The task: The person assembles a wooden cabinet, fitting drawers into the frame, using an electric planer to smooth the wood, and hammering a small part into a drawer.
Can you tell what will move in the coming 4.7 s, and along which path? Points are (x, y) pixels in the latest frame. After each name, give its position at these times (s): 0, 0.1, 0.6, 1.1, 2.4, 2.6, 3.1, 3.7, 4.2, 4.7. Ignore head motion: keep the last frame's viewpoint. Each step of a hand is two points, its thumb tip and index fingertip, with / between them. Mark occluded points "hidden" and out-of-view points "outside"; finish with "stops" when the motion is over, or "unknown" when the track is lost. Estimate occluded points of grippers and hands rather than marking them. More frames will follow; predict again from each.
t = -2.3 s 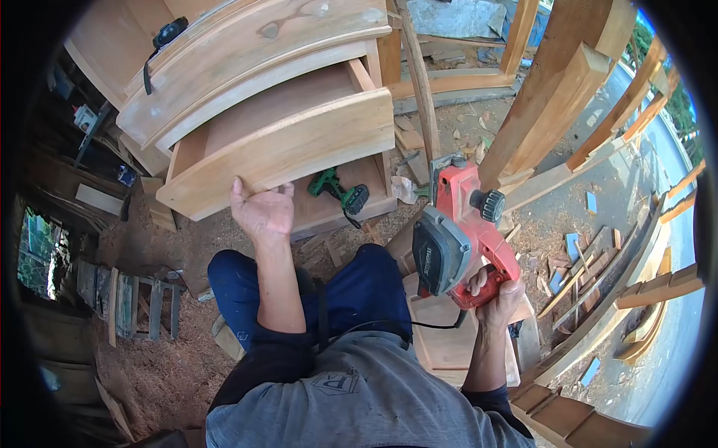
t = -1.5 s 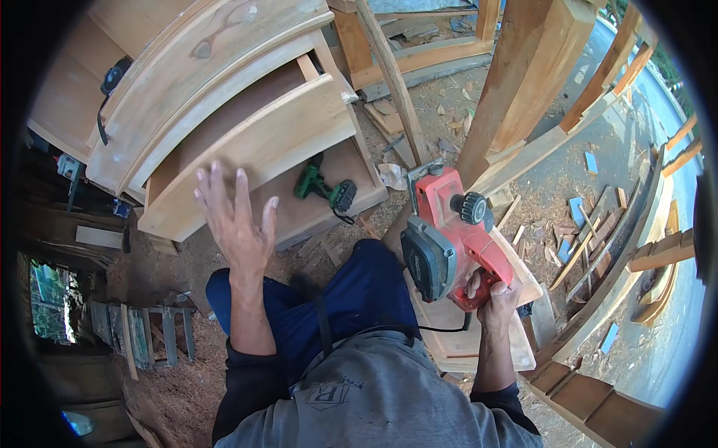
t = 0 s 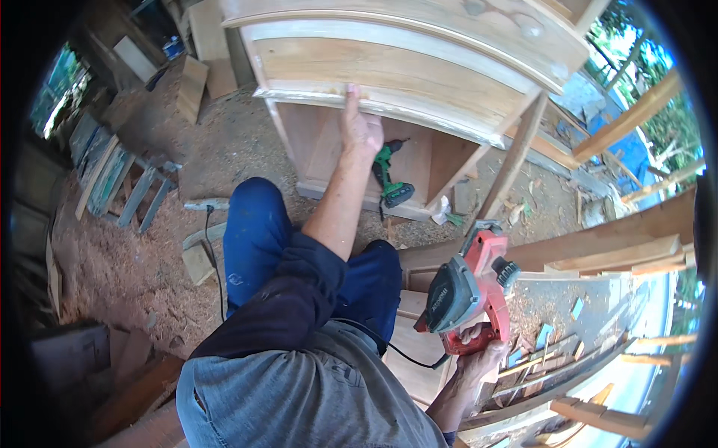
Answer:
wooden drawer: (387, 78) (387, 76) (390, 82) (389, 89) (383, 97) (379, 110) (312, 111) (329, 93) (376, 109) (389, 115)
red electric planer: (471, 291) (470, 288) (462, 285) (456, 280) (439, 276) (401, 252) (288, 219) (261, 219) (272, 223) (272, 223)
left hand: (350, 85)/(356, 79) (338, 88)/(353, 74) (322, 107)/(351, 71) (321, 119)/(358, 79) (344, 107)/(361, 101) (348, 133)/(361, 125) (183, 158)/(188, 137) (258, 110)/(240, 87) (246, 108)/(232, 96) (247, 109)/(234, 96)
right hand: (503, 347)/(489, 319) (500, 344)/(488, 315) (493, 337)/(482, 314) (487, 322)/(474, 307) (463, 309)/(457, 296) (416, 276)/(419, 266) (274, 215)/(283, 204) (245, 232)/(252, 212) (570, 247)/(590, 217) (596, 233)/(607, 192)

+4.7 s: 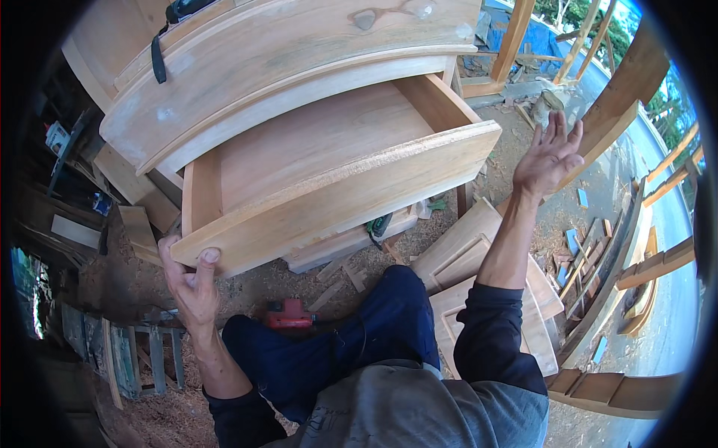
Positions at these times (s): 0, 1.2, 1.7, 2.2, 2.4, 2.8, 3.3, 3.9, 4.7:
wooden drawer: (334, 177) (304, 127) (305, 131) (306, 132) (306, 122) (312, 134) (314, 148) (319, 207) (322, 163)
left hand: (209, 249)/(189, 241) (171, 187)/(166, 180) (188, 239)/(178, 229) (212, 283)/(210, 280) (227, 278)/(224, 275) (235, 283)/(231, 279) (254, 273)/(244, 267) (256, 278)/(245, 270) (269, 273)/(260, 266)
right hand: (562, 146)/(547, 102) (427, 152)/(437, 145) (375, 150)/(350, 123) (367, 153)/(361, 119) (351, 138)/(360, 118) (386, 156)/(346, 117) (371, 170)/(343, 160) (391, 288)/(405, 240) (353, 338)/(354, 329)

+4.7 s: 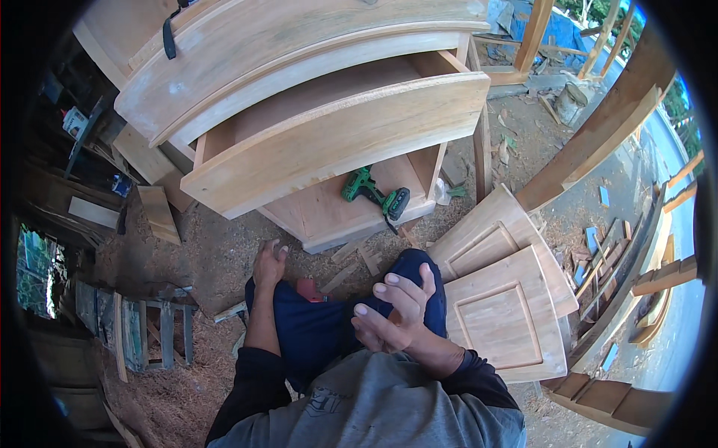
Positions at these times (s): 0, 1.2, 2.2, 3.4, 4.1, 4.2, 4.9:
wooden drawer: (337, 134) (341, 186) (326, 110) (285, 109) (315, 95) (317, 93) (303, 82)
left hand: (284, 249)/(276, 242) (287, 251)/(278, 242) (289, 250)/(284, 246) (163, 174)/(173, 135) (174, 137)/(184, 130) (175, 133)/(185, 127) (163, 137)/(183, 125)
right hand: (358, 317)/(358, 307) (345, 265)/(341, 243) (332, 165)/(335, 122) (396, 123)/(365, 84) (362, 119)/(362, 95) (364, 117)/(363, 94) (345, 121)/(348, 95)

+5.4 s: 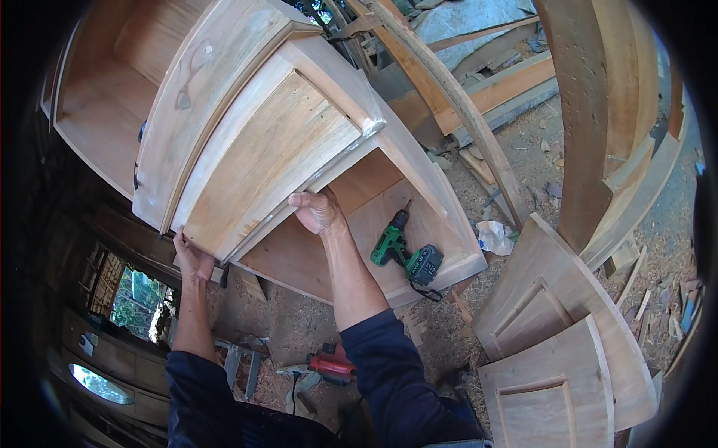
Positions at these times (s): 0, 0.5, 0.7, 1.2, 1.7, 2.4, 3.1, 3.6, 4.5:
wooden drawer: (267, 162) (264, 162) (261, 163) (276, 149) (275, 157) (271, 168) (277, 149) (276, 153) (270, 173)
left hand: (178, 228)/(200, 215) (174, 231)/(193, 216) (183, 230)/(167, 222) (255, 232)/(210, 177) (240, 239)/(210, 178) (252, 246)/(216, 195) (267, 214)/(230, 165) (254, 179)/(219, 160) (236, 243)/(268, 222)
right hand: (293, 200)/(289, 161) (291, 204)/(279, 168) (295, 201)/(285, 167) (299, 195)/(288, 177) (302, 198)/(297, 163) (358, 178)/(351, 155) (373, 217)/(372, 198) (318, 200)/(332, 180) (354, 156)/(345, 125)

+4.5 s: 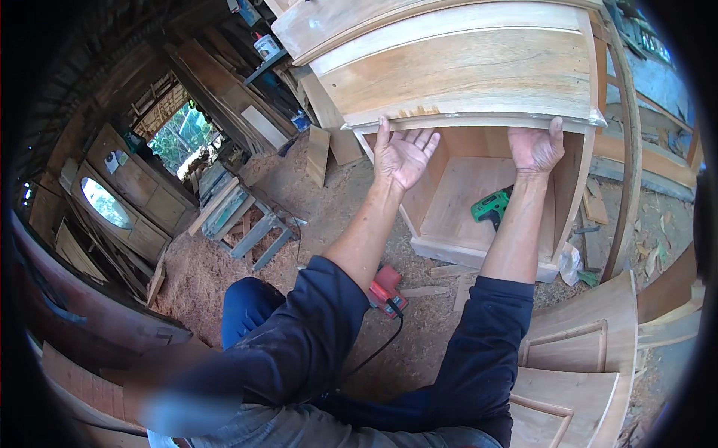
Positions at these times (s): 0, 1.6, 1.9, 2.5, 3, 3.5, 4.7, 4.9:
wooden drawer: (454, 76) (394, 79) (387, 81) (442, 92) (437, 94) (431, 98) (484, 101) (500, 106)
left hand: (384, 114)/(414, 116) (390, 140)/(400, 114) (394, 131)/(404, 112) (408, 127)/(403, 112) (394, 126)/(394, 112) (389, 132)/(395, 120) (397, 134)/(421, 113) (394, 138)/(412, 130)
right hand: (557, 124)/(551, 92) (383, 61)/(421, 38) (352, 68)/(388, 28) (378, 59)/(398, 23) (388, 64)/(394, 23) (390, 98)/(362, 49) outside/(542, 4) outside/(627, 46)

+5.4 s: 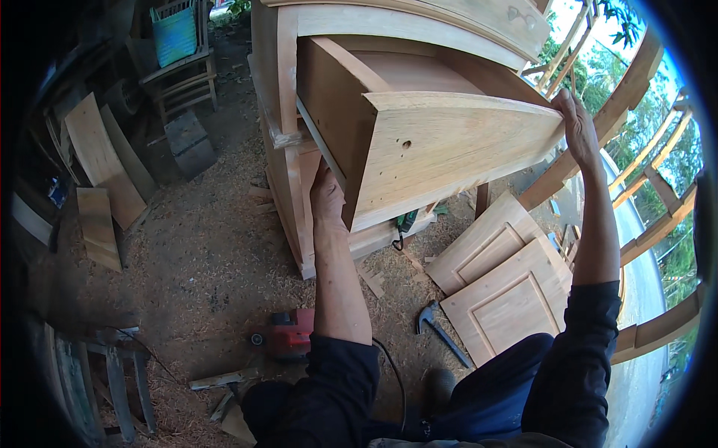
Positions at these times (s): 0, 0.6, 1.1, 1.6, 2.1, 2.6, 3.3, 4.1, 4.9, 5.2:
wooden drawer: (443, 134) (428, 153) (400, 79) stops
claw hammer: (441, 333) (441, 333) (441, 333) (441, 333) (441, 333) (441, 333) (441, 333) (441, 333) (424, 311) (431, 327)
left hand: (336, 163)/(334, 143) (363, 146)/(357, 24) (296, 105)/(271, 35) (282, 78)/(257, 72) (256, 82)/(240, 78) (294, 100)/(253, 74) (304, 124)/(258, 60) (282, 77)/(267, 68) (296, 106)/(244, 60) (309, 74)/(287, 55)
right hand: (564, 89)/(556, 107) (511, 193)/(561, 140) (475, 169)/(481, 130) (438, 154)/(437, 154) (460, 94)/(444, 88) (459, 100)/(448, 89) (459, 100)/(448, 87) (490, 104)/(473, 97) (414, 291)/(421, 283) (430, 338)/(439, 323)

